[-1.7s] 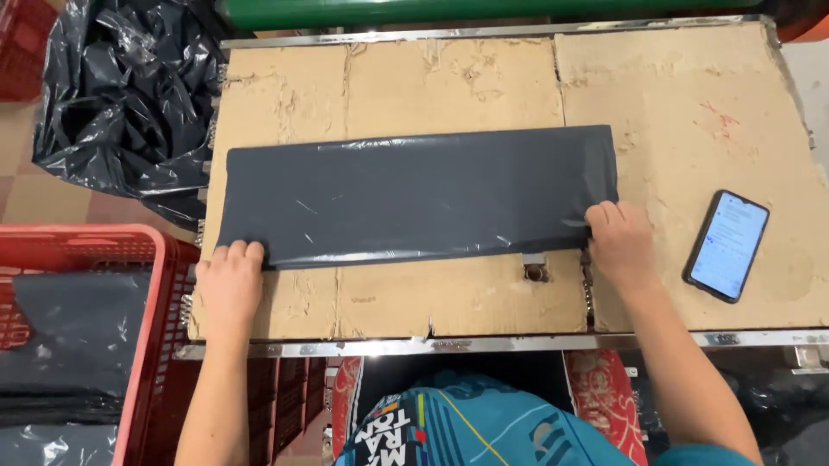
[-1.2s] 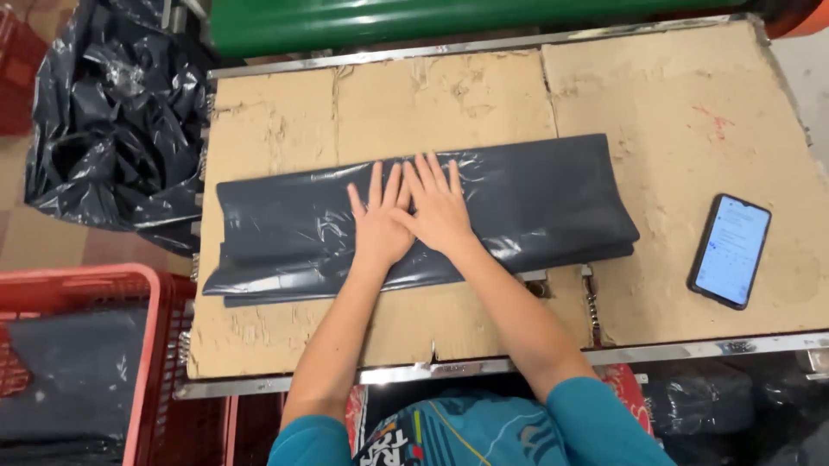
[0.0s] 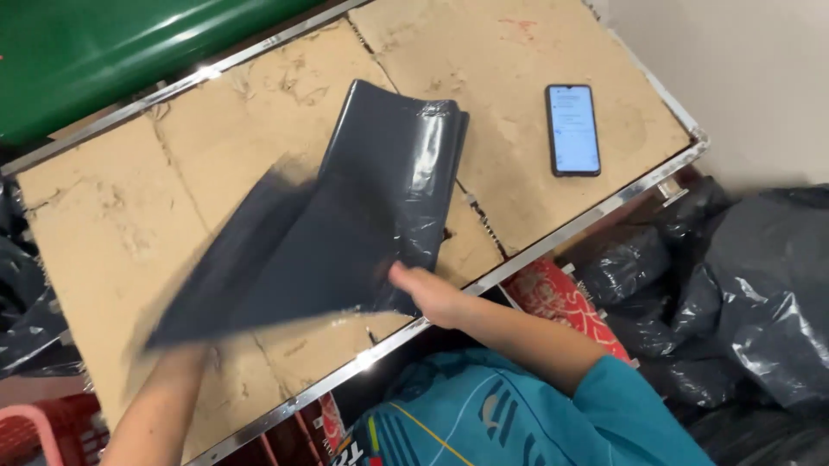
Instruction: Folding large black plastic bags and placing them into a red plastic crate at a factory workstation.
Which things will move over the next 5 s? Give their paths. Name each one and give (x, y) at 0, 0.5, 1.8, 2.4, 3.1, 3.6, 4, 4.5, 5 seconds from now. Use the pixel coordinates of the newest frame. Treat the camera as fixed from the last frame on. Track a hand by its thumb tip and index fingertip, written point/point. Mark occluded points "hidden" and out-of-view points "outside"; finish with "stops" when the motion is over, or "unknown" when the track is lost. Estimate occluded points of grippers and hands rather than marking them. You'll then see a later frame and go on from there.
black plastic bag: (350, 233) (373, 202) (364, 232) outside outside outside hidden hidden hidden
left hand: (275, 246)/(299, 261) (294, 239)/(289, 249) (351, 151)/(341, 136) outside outside outside (129, 327)/(46, 338) (319, 175)/(285, 149) (317, 176)/(288, 154)
right hand: (379, 270)/(373, 290) (517, 176)/(546, 156) (448, 166)/(469, 148) outside outside outside (370, 159)/(366, 142) (394, 138)/(387, 104) (395, 139)/(387, 111)

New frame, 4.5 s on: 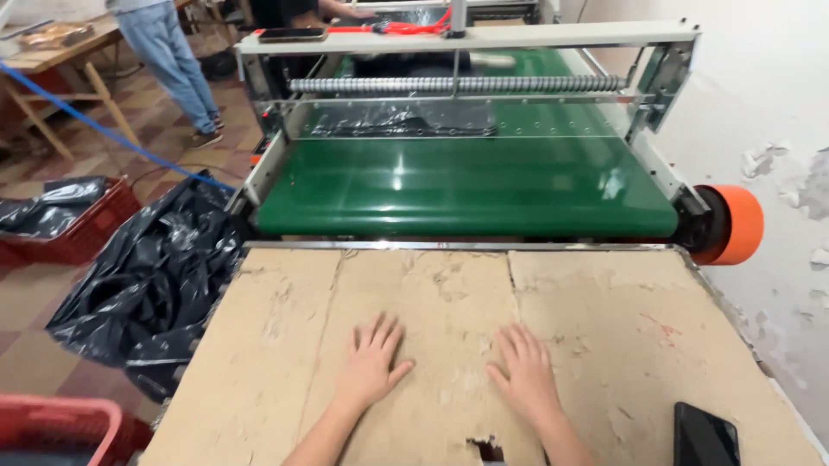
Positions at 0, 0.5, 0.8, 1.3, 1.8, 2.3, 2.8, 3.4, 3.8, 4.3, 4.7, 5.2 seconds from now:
black plastic bag: (404, 110) (404, 110) (404, 110) (404, 110) (404, 110) (404, 110) (394, 204) (327, 345) (351, 363) (387, 312) (394, 347) (402, 365)
left hand: (410, 361)/(398, 326) (408, 360)/(398, 329) (407, 360)/(397, 328) (406, 360)/(396, 328) (399, 289)/(393, 285) (357, 217)/(366, 227) (313, 250)/(312, 250) (188, 379)/(170, 365) (156, 203)/(142, 163) (203, 429)/(185, 443) outside (362, 364)/(350, 321)
right hand: (489, 365)/(497, 333) (489, 366)/(494, 338) (491, 366)/(495, 337) (490, 366)/(494, 337) (490, 369)/(493, 340) (489, 365)/(494, 335) (495, 360)/(507, 324) (512, 372)/(512, 354) (625, 452)/(590, 418) (561, 404)/(577, 383) outside/(610, 461) (412, 460)/(405, 407)

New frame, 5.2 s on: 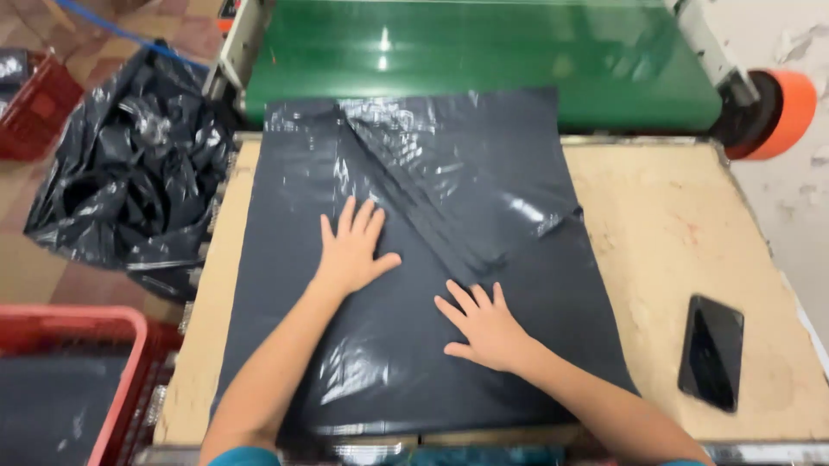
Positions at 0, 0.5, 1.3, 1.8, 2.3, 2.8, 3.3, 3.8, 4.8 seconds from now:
black plastic bag: (421, 259) (407, 206) (429, 220) (424, 269) (418, 282) (428, 266) (426, 348) (431, 362) (524, 362)
left hand: (396, 261)/(378, 218) (399, 229)/(386, 196) (284, 152)/(316, 164) (256, 210)/(252, 198) (325, 223)/(310, 193) (232, 190)/(226, 189) (238, 395)/(234, 376) (359, 354)/(333, 297) (408, 321)/(401, 331)
right hand: (449, 345)/(438, 299) (444, 199)/(441, 172) (562, 167)/(574, 159) (582, 241)/(573, 235) (491, 236)/(499, 201) (576, 176)/(573, 171) (587, 376)/(584, 364) (471, 308)/(491, 265) (523, 372)/(493, 361)

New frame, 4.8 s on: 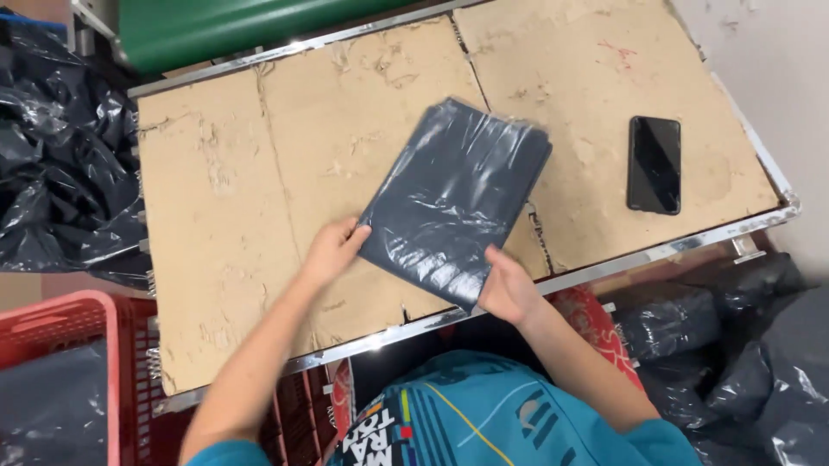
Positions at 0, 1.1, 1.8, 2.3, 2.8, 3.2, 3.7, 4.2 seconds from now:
black plastic bag: (453, 201) (370, 189) outside outside hidden hidden hidden hidden
black smartphone: (654, 164) hidden hidden hidden (666, 162) (630, 180) (533, 221) (531, 228)
left hand: (371, 226)/(368, 239) (279, 253)/(252, 226) outside outside (236, 250)/(216, 207) (568, 201)/(573, 190) (513, 205)/(525, 201) (508, 209)/(516, 201)
right hand: (486, 237)/(459, 238) (436, 256)/(455, 251) outside (176, 462)/(148, 455) (641, 188)/(715, 164) (623, 187)/(690, 152) (565, 238)/(589, 188) (615, 240)/(573, 195)

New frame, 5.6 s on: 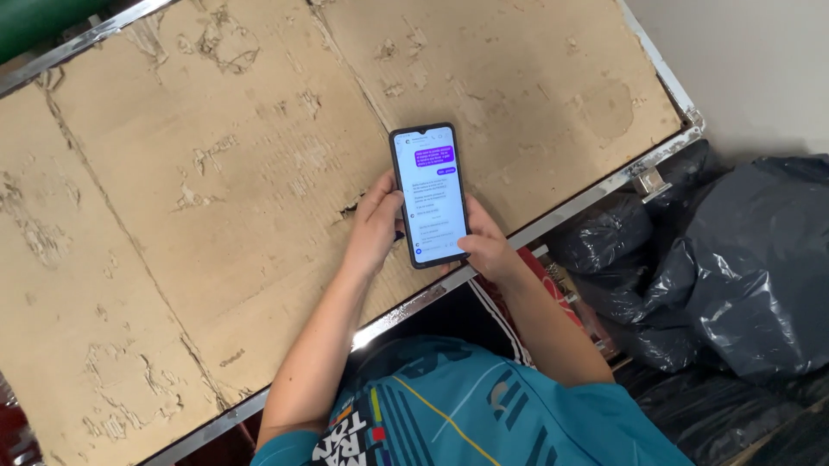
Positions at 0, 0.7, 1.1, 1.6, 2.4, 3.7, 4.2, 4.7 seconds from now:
black smartphone: (431, 195) (446, 194) (450, 200) (450, 201) (450, 197) (456, 199) (421, 207) (418, 202)
left hand: (399, 195)/(413, 169) (414, 196)/(428, 169) (417, 202)/(434, 169) (385, 189)/(400, 158) (386, 281)/(423, 279) (392, 320)/(386, 268) (384, 207)/(398, 177) (382, 200)/(400, 179)
right hand: (454, 243)/(437, 197) (494, 200)/(448, 177) (488, 201)/(446, 176) (491, 205)/(441, 181) (495, 202)/(445, 175) (500, 204)/(442, 183) (472, 204)/(410, 205) (445, 263)/(426, 195)

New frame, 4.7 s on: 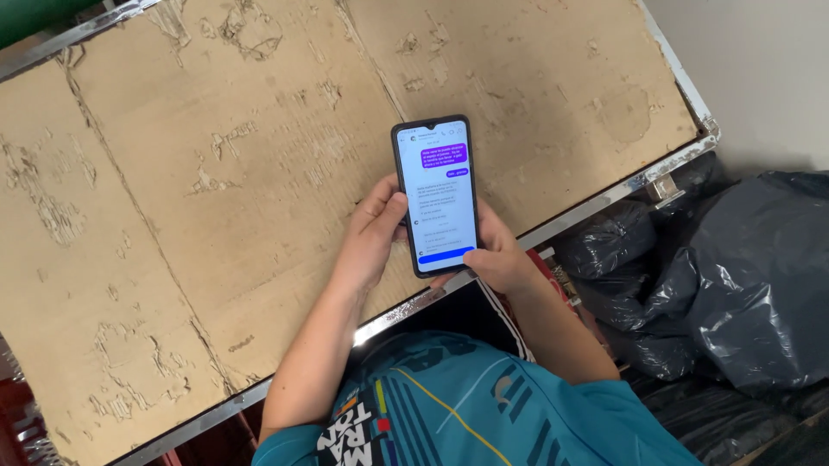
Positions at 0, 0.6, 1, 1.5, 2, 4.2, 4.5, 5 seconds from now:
black smartphone: (437, 197) (449, 197) (460, 206) (466, 194) (464, 194) (552, 95) stops
left hand: (401, 193)/(419, 173) (414, 196)/(433, 174) (425, 207)/(445, 181) (432, 268)/(428, 181) (431, 258)/(426, 182) (157, 300)/(126, 268) (170, 304)/(140, 271) (162, 312)/(137, 279)
right hand: (462, 259)/(445, 190) (488, 208)/(447, 178) (494, 201)/(450, 174) (499, 193)/(454, 167) (497, 190)/(461, 164) (544, 142)/(584, 101) (544, 123)/(573, 78) (580, 99)/(566, 74)

